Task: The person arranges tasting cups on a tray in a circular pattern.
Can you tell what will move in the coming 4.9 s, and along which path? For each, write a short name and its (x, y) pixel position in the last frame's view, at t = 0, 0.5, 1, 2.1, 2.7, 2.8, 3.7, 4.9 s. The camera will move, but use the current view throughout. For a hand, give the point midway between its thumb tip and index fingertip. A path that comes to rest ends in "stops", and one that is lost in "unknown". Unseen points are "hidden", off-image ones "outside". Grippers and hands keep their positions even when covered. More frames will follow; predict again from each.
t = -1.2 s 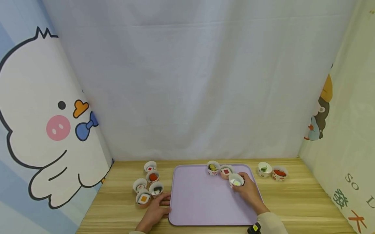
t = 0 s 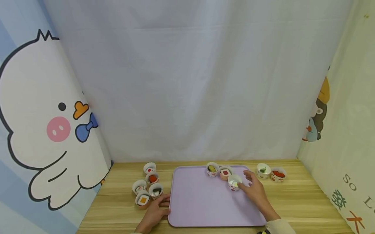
right hand: (236, 173) (247, 170) (258, 171) (268, 173) (273, 171) stops

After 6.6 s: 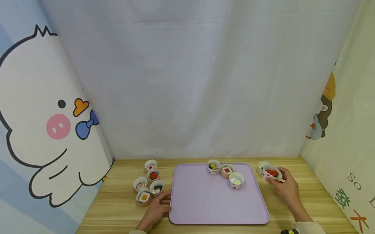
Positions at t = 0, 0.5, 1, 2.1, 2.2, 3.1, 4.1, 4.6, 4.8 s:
paper cup with red roe sushi: (272, 173) (264, 176) (254, 181) (242, 189) (241, 191) (238, 193) stops
right hand: (264, 169) (256, 171) (247, 176) (236, 185) (235, 186) (234, 189) (235, 189) (239, 181) (242, 176)

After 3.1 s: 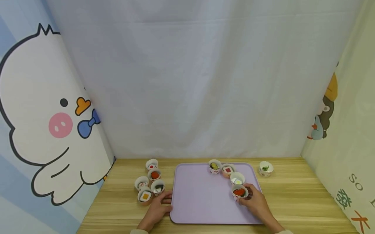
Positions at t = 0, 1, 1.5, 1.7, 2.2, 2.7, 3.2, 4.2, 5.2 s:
right hand: (235, 189) (237, 189) (240, 181) (243, 176) (254, 169) (258, 170) (259, 169) (264, 165) (262, 165)

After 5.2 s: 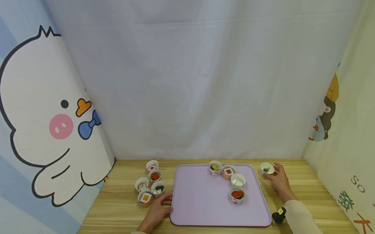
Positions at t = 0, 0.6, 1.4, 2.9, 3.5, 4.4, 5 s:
paper cup with green-topped white food: (267, 170) (267, 169) (271, 171) (270, 184) (260, 193) (246, 206) (241, 209)
right hand: (263, 166) (260, 166) (264, 167) (261, 177) (251, 186) (239, 199) (234, 202)

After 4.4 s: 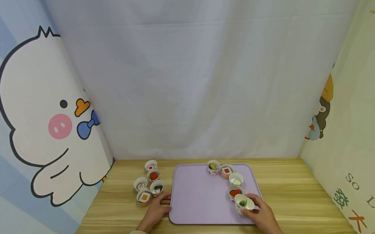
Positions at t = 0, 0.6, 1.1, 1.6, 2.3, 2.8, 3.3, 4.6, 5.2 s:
paper cup with green-topped white food: (244, 204) (239, 207) (236, 207) (233, 206) stops
right hand: (237, 198) (232, 201) (228, 202) (229, 202) (235, 197) (251, 188) (255, 188) (255, 192) (255, 192)

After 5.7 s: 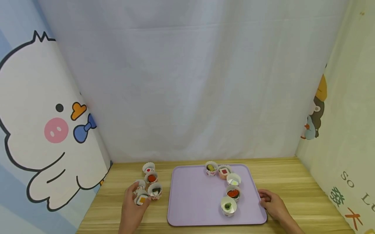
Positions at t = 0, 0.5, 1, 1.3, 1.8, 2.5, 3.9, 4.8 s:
paper cup with orange-centered sushi roll: (142, 200) (142, 200) (142, 200) (142, 199) (142, 199) (142, 200) (148, 198) (180, 201)
left hand: (145, 184) (135, 189) (139, 193) (142, 193) (143, 194) (145, 194) (151, 192) (180, 196)

